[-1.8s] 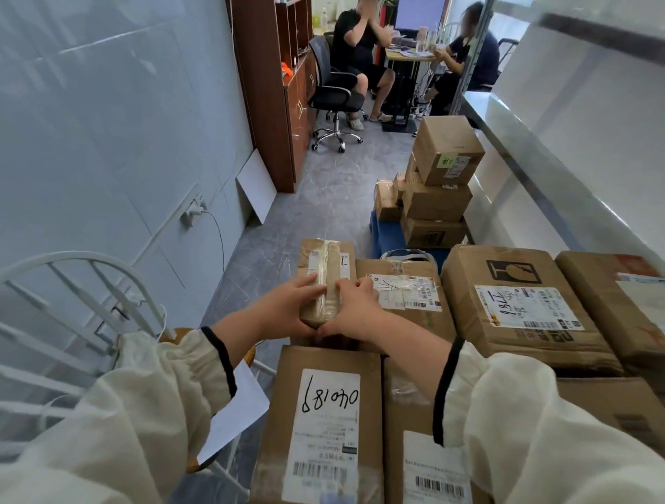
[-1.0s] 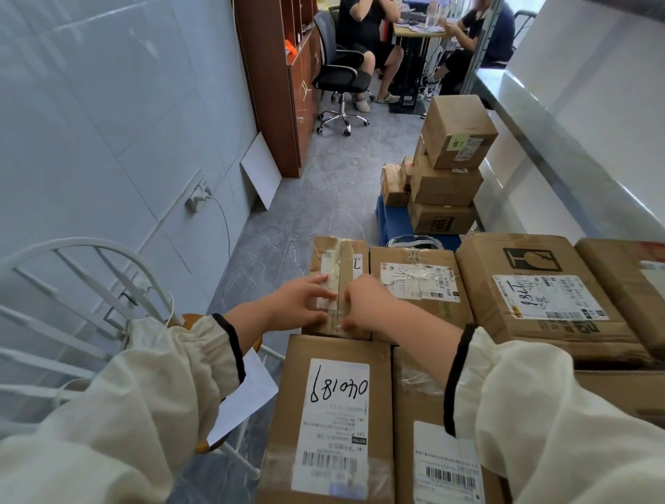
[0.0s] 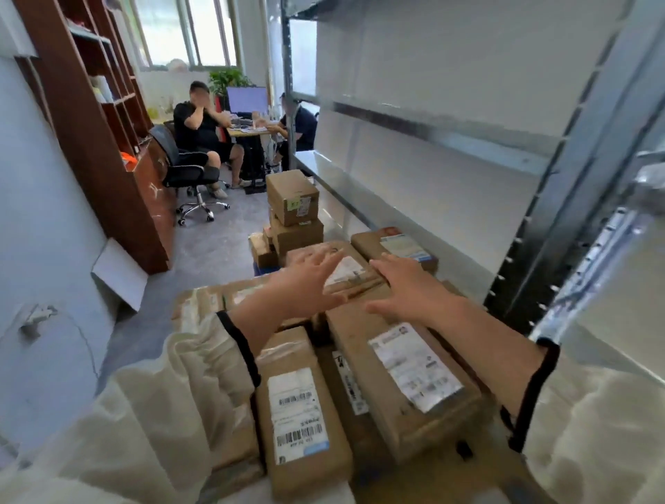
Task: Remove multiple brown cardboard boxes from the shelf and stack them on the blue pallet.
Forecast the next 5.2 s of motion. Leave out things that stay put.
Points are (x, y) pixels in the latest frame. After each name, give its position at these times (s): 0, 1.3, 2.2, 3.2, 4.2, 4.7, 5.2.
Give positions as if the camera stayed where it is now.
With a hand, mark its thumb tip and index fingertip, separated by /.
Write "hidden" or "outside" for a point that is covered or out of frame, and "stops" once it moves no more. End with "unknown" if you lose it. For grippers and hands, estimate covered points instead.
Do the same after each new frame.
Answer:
brown box with handwritten number on its label: hidden hidden hidden hidden (289, 501) (165, 281) (173, 280)

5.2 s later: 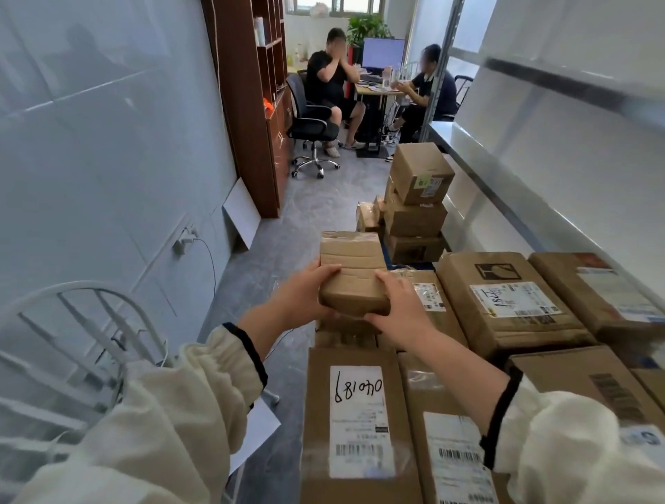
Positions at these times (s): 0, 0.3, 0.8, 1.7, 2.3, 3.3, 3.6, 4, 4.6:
brown box with handwritten number on its label: (352, 273) (346, 270) (351, 272) (354, 268) (349, 285) stops
left hand: (340, 314)/(340, 264) (343, 287)/(330, 270) (342, 281)/(332, 266) (338, 236)/(327, 237) (333, 252)/(322, 270) (655, 413)/(634, 331) outside unknown
right hand: (365, 313)/(375, 267) (359, 306)/(374, 257) (365, 293)/(370, 256) (366, 244)/(378, 239) (361, 254)/(365, 269) outside unknown

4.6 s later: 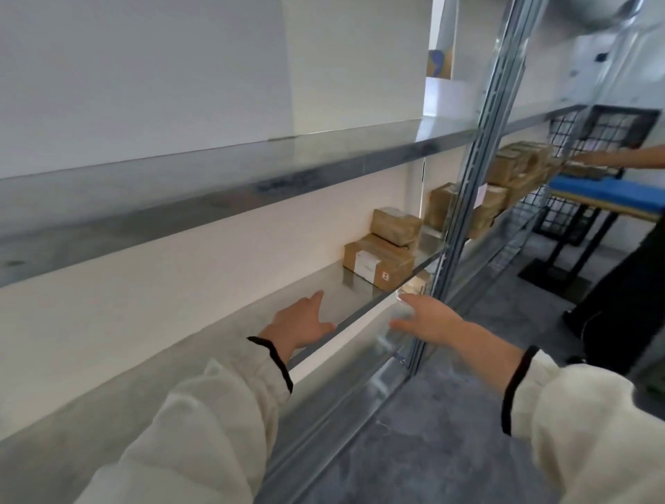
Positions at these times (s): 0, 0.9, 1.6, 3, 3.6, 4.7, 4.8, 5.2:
long brown box with zipper tear strip: (377, 262) (381, 256) (349, 252) hidden hidden hidden hidden hidden
left hand: (337, 321)/(321, 286) (362, 266)/(359, 238) (330, 264)/(316, 239) unknown
right hand: (385, 320)/(398, 293) (382, 277)/(404, 251) (371, 265)/(361, 239) unknown

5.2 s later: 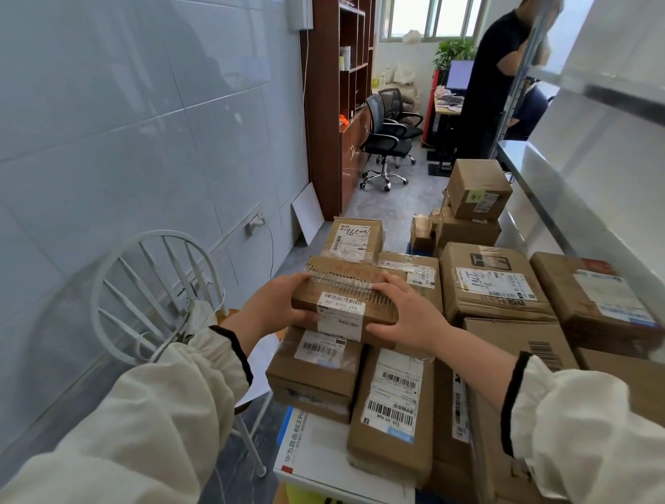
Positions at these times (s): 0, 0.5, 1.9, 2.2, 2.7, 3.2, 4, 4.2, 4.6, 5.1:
left hand: (321, 315)/(312, 271) (381, 289)/(372, 239) unknown
right hand: (365, 325)/(369, 282) (393, 320)/(409, 267) unknown

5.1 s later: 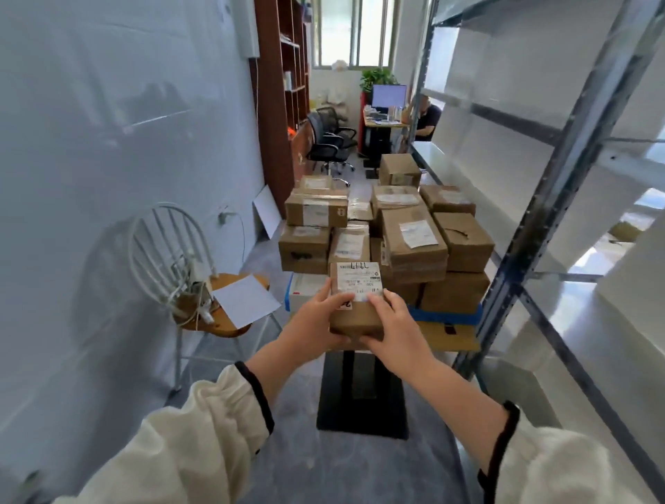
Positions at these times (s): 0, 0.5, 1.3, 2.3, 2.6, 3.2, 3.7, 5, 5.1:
small brown box with white label and red-edged sticker: (356, 297) (329, 236) (302, 221) stops
left hand: (352, 340)/(354, 291) (330, 261)/(326, 231) (316, 232)/(305, 208) (285, 229)/(287, 217) (309, 214)/(300, 196) (487, 277)/(501, 239) outside unknown
right hand: (361, 337)/(368, 293) (331, 261)/(335, 232) (328, 221)/(313, 209) (324, 230)/(319, 221) (332, 223)/(334, 198) (505, 291)/(532, 258) outside unknown

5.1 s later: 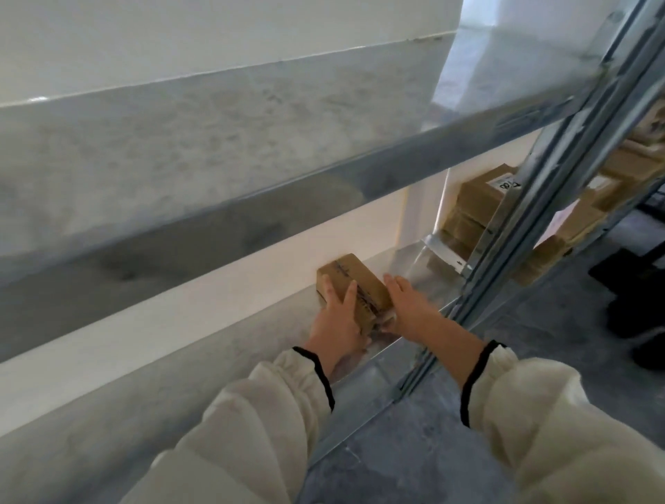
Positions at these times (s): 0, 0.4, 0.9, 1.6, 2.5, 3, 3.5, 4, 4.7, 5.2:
small brown box with dark printed tape: (354, 289) (349, 288) outside hidden hidden hidden hidden hidden hidden hidden
left hand: (368, 338)/(350, 279) (349, 338)/(337, 279) outside/(37, 480) unknown
right hand: (378, 328)/(384, 271) (367, 321)/(365, 281) outside/(92, 442) unknown

